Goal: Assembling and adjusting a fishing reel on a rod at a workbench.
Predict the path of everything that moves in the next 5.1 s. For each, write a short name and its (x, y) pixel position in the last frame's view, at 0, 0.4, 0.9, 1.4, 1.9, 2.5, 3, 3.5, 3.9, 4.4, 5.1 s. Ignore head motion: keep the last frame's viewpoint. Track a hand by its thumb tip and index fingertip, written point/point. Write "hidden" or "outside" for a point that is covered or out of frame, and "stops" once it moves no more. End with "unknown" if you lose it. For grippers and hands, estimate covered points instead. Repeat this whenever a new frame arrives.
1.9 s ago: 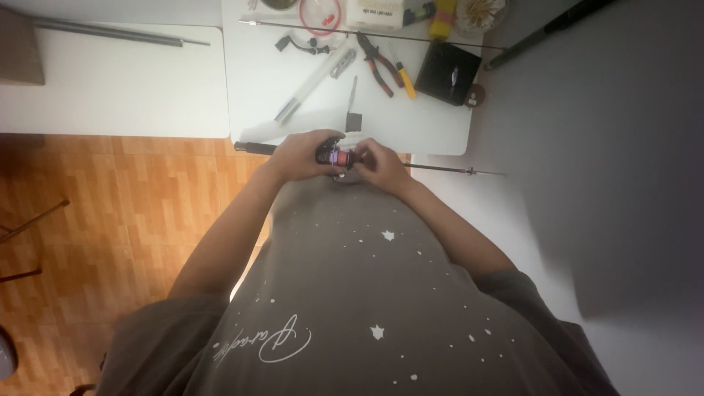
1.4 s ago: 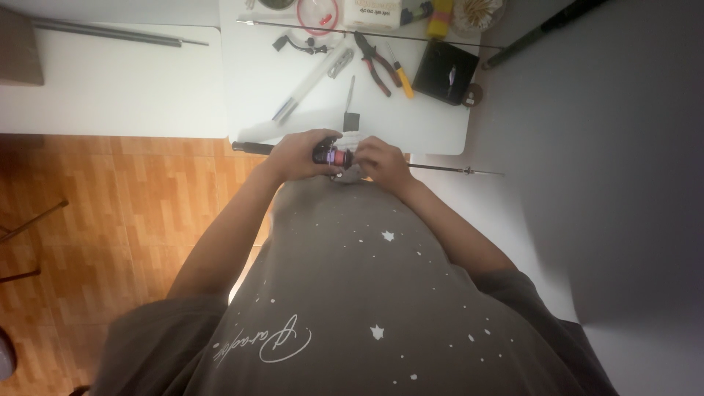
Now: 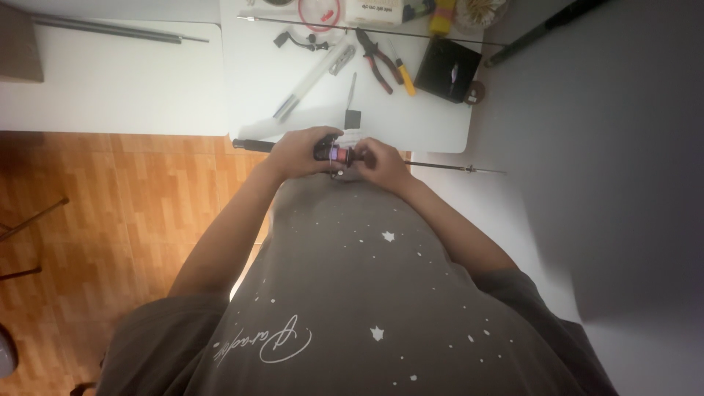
left hand: (340, 170)/(339, 133) (341, 170)/(339, 135) (342, 170)/(339, 135) (341, 170)/(340, 136) (341, 171)/(338, 136) (340, 165)/(338, 137) (338, 155)/(338, 136) (334, 151)/(338, 135) (333, 147)/(339, 134) stops

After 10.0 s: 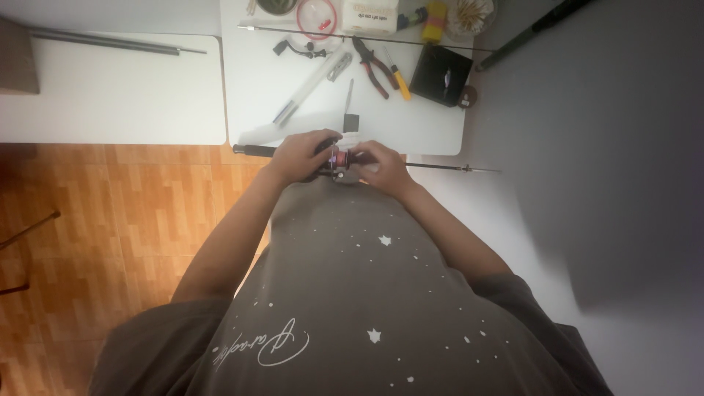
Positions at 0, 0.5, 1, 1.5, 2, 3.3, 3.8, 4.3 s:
right hand: (354, 168)/(354, 151) (354, 172)/(351, 160) (354, 167)/(353, 147) (354, 171)/(352, 148) (354, 170)/(354, 152) (359, 174)/(353, 148) (356, 169)/(357, 151) (353, 172)/(358, 137)

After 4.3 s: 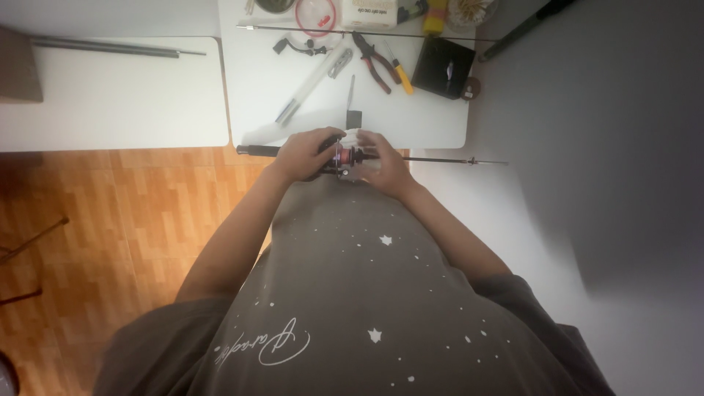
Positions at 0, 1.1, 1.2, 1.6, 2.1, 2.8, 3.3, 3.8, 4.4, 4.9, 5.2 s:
black fishing rod with purple and black spinning reel: (342, 156) (340, 157) (341, 158) (341, 157) (341, 157) (346, 148) (350, 134) (354, 134) (359, 137) stops
left hand: (338, 147)/(341, 134) (337, 147)/(340, 135) (337, 147)/(340, 136) (336, 147)/(340, 136) (336, 148)/(339, 136) (349, 150)/(347, 126) (350, 141)/(348, 113) (355, 139)/(352, 113) (363, 140)/(358, 118) (360, 147)/(358, 120) (359, 150)/(356, 123)
right hand: (354, 170)/(359, 134) (357, 168)/(356, 144) (360, 168)/(354, 146) (355, 167)/(356, 154) (356, 162)/(357, 149) (360, 160)/(362, 145) (368, 133)/(364, 130) (372, 138)/(370, 126) (375, 131)/(372, 135) (375, 145)/(375, 133) (372, 153)/(372, 136)

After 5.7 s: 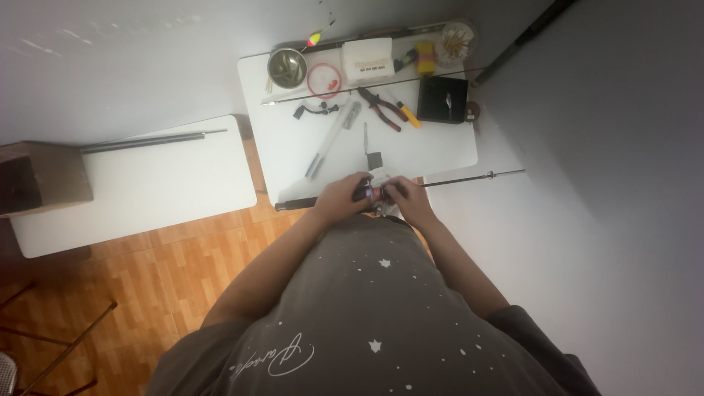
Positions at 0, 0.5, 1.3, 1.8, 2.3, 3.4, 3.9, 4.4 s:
right hand: (388, 189)/(385, 187) (386, 201)/(385, 187) (386, 196)/(385, 183) (386, 203)/(381, 186) (387, 196)/(384, 191) (385, 194)/(380, 187) (385, 194)/(383, 183) (383, 202)/(383, 187)

